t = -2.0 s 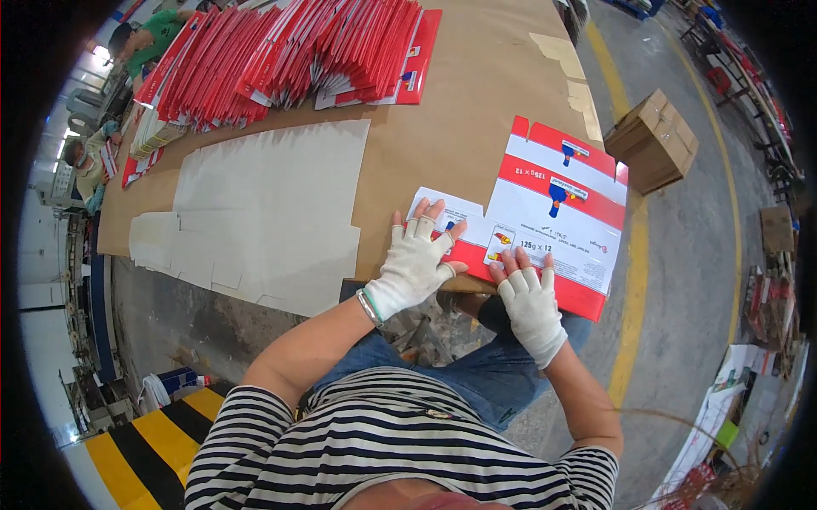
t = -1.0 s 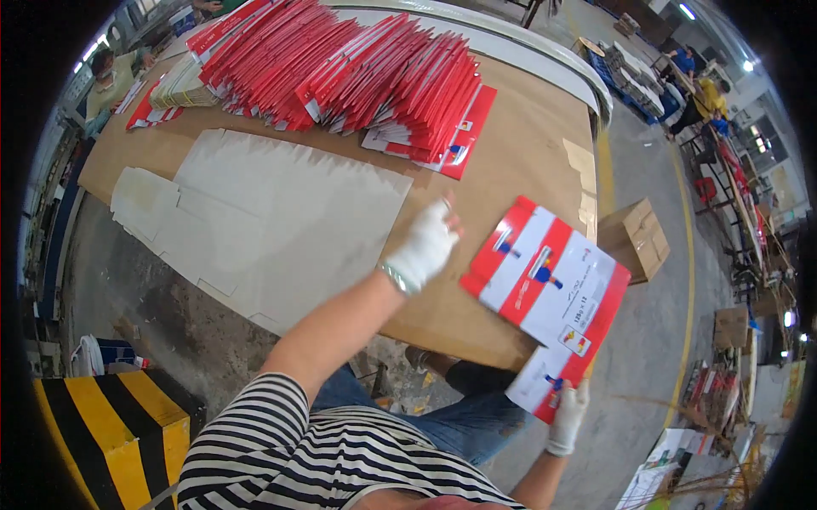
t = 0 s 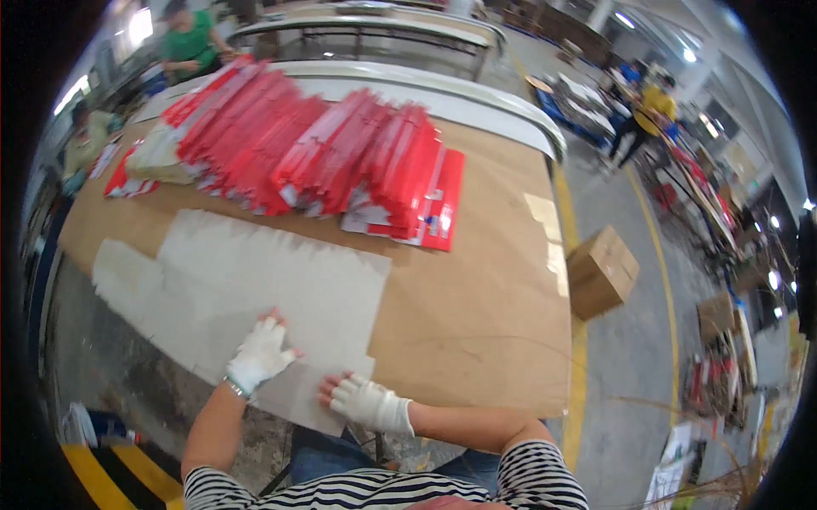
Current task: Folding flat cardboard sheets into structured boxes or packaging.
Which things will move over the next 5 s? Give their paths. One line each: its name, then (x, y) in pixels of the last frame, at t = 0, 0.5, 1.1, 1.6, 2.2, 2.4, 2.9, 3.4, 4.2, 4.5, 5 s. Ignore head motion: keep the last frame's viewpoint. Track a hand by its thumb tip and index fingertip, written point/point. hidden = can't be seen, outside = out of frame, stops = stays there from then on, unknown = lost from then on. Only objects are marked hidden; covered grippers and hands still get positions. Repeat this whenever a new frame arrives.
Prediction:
red and white printed carton: (319, 325) (388, 349) (477, 386) (481, 368) (516, 394) (490, 370) (509, 380) (499, 360) (510, 360) stops
left hand: (299, 353)/(281, 318) (302, 412)/(307, 359) (393, 392)/(400, 376) (453, 406)/(459, 380) (464, 449)/(489, 403) (421, 448)/(446, 401) (402, 383)/(402, 375) (382, 425)/(401, 369) (413, 367)/(413, 337) (432, 407)/(456, 372) (435, 399)/(454, 368)
right hand: (343, 408)/(323, 394) (459, 396)/(447, 388) (526, 445)/(540, 425) (537, 418)/(565, 409) (530, 420)/(540, 407) (529, 408)/(538, 382) (543, 409)/(552, 382) (470, 421)/(470, 394) (489, 416)/(478, 393) (491, 414)/(479, 392) (483, 420)/(473, 397)

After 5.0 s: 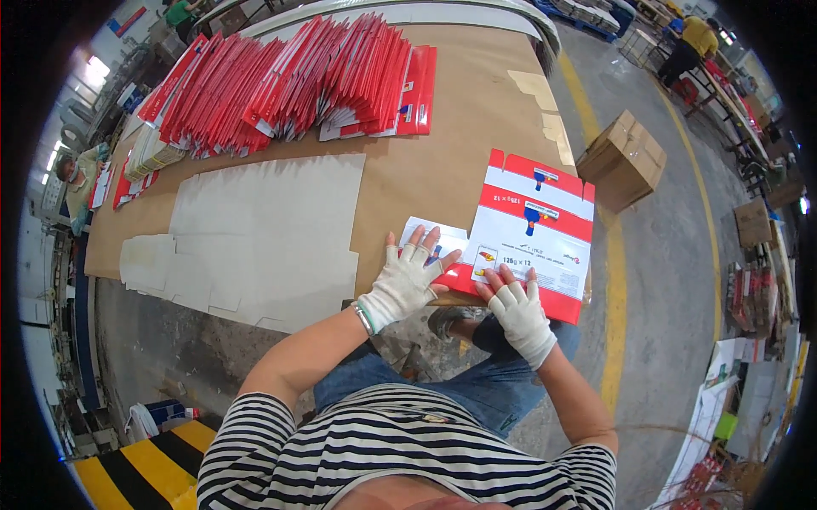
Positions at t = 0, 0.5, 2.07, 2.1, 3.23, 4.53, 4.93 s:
red and white printed carton: (521, 238) (522, 242) (431, 88) stops
red and white printed carton: (306, 240) (306, 240) (297, 233) (289, 235) (506, 254) (532, 251) (448, 199)
left hand: (443, 290)/(457, 251) (446, 291)/(453, 252) (329, 331)/(326, 310) (326, 329)/(324, 310) (425, 294)/(429, 280) (486, 290)/(499, 256) (470, 291)/(468, 256)
right hand: (497, 309)/(481, 283) (496, 314)/(480, 287) (433, 119)/(430, 122) (415, 151)/(411, 146) (564, 334)/(577, 313) (515, 287)/(509, 284) (506, 263)/(491, 228)

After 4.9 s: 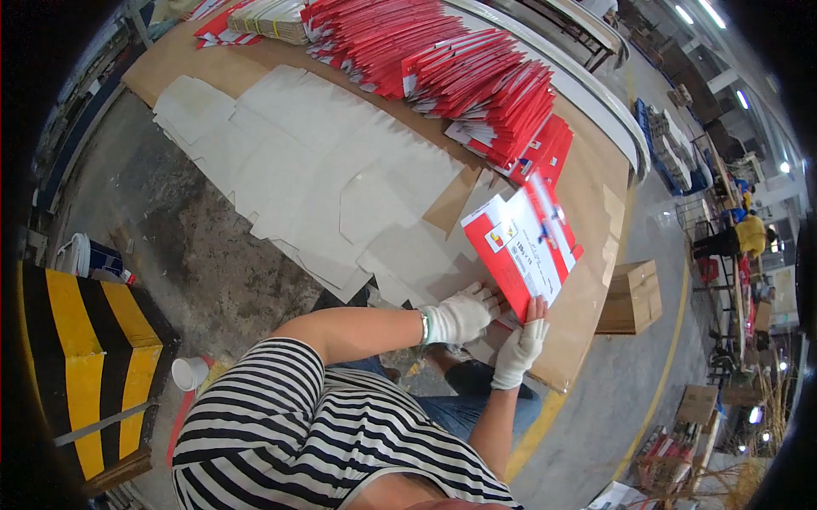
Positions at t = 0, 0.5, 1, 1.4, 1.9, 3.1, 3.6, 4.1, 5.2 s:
red and white printed carton: (513, 252) (547, 289) (547, 293) (535, 275) (529, 269) (541, 274) (540, 275) (540, 276) (560, 308)
left hand: (486, 334)/(499, 305) (414, 274)/(432, 262) (432, 258)/(442, 251) (448, 281)/(463, 240) (390, 258)/(415, 227) (437, 235)/(448, 204) (445, 277)/(475, 252) (444, 279)/(472, 254) (507, 327)/(521, 307)
right hand: (528, 329)/(539, 299) (562, 340)/(579, 318) (547, 355)/(568, 329) (502, 332)/(510, 300) (476, 315)/(486, 284) (483, 316)/(489, 284) (485, 311)/(484, 281) (480, 314)/(480, 286) (501, 371)/(504, 354)

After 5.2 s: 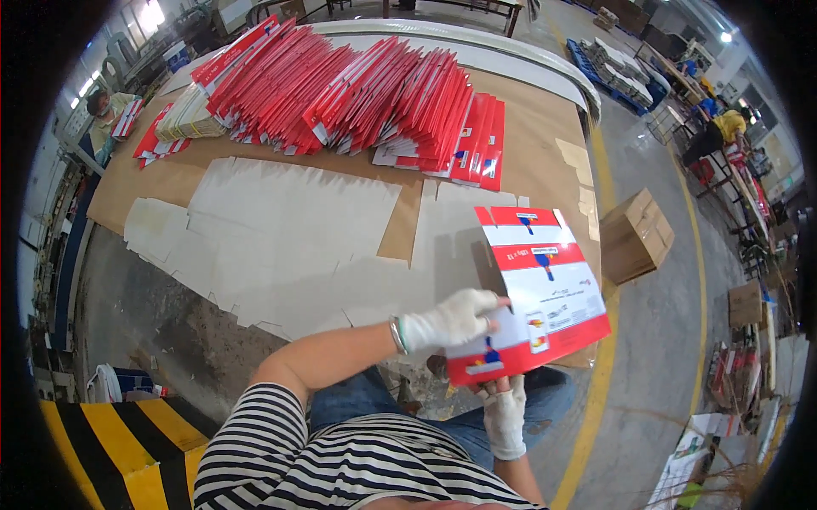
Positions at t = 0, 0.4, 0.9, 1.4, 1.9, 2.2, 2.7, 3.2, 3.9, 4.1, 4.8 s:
red and white printed carton: (536, 291) (566, 274) (543, 168) (517, 149) stops
red and white printed carton: (449, 261) (455, 273) (478, 277) (480, 278) (476, 292) (500, 304) (504, 299) (505, 309) (501, 287) (497, 285) (523, 294)
left hand: (495, 328)/(506, 301) (439, 283)/(422, 241) (451, 307)/(446, 263) (453, 304)/(447, 264) (387, 354)/(413, 306) (409, 332)/(429, 309) (457, 347)/(467, 331) (491, 353)/(500, 314) (473, 392)/(500, 335) (405, 359)/(425, 324) (424, 307)/(424, 290)
right hand: (508, 373)/(509, 353) (623, 339)/(628, 315) (581, 203)/(580, 188) (520, 321)/(509, 282) (543, 361)/(530, 340) (563, 367)/(562, 354) (557, 368)/(588, 341) (540, 377)/(554, 368) (541, 342)/(542, 313) (547, 343)/(546, 316) (557, 355)/(564, 326)

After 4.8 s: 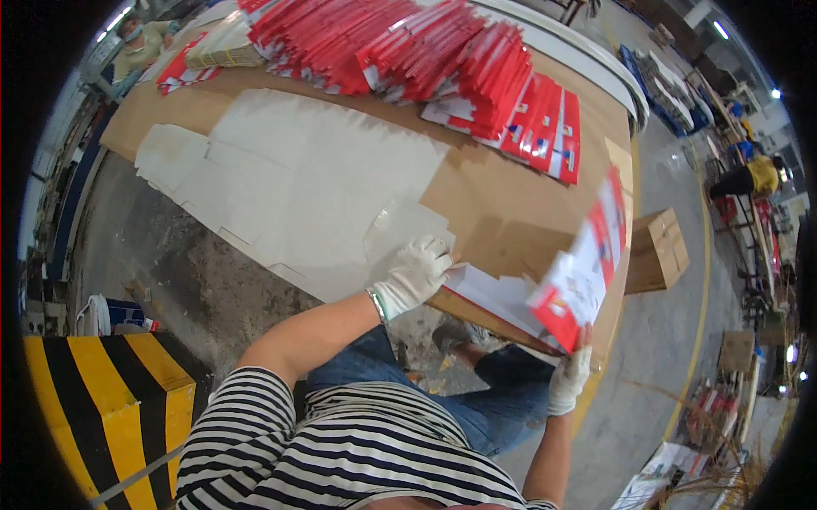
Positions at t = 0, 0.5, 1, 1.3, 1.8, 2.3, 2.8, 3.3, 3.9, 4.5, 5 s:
left hand: (450, 278)/(454, 261) (390, 294)/(427, 249) (435, 241)/(393, 201) (443, 234)/(423, 204) (469, 307)/(500, 279) (468, 306)/(497, 279) (467, 310)/(493, 279) (472, 308)/(495, 274) (474, 311)/(496, 275) (478, 316)/(496, 277) (478, 320)/(495, 281)
right hand: (569, 354)/(583, 327) (501, 345)/(510, 313) (505, 346)/(515, 316) (512, 346)/(516, 318) (524, 340)/(518, 310) (508, 349)/(510, 319) (503, 355)/(509, 322) (500, 362)/(514, 319) (511, 359)/(515, 321) (512, 355)/(517, 325) (515, 355)/(517, 329)

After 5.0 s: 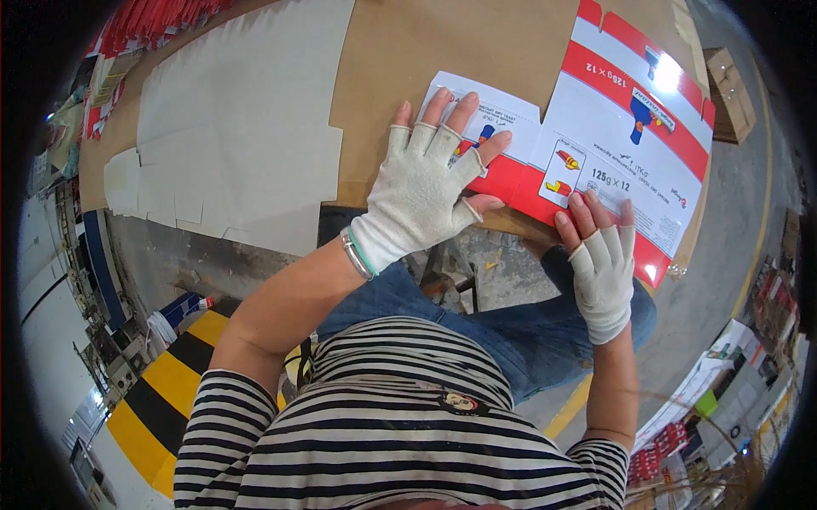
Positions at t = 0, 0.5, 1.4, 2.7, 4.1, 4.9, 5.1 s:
left hand: (495, 205)/(507, 138) (490, 240)/(506, 178) outside (431, 351)/(435, 347) (434, 184)/(429, 161) (372, 361)/(450, 362) (351, 437)/(449, 426)
right hand: (564, 248)/(560, 212) (560, 248)/(563, 200) (571, 244)/(571, 195) (568, 250)/(568, 198) (575, 233)/(568, 192) (582, 224)/(571, 189) (581, 225)/(572, 189)

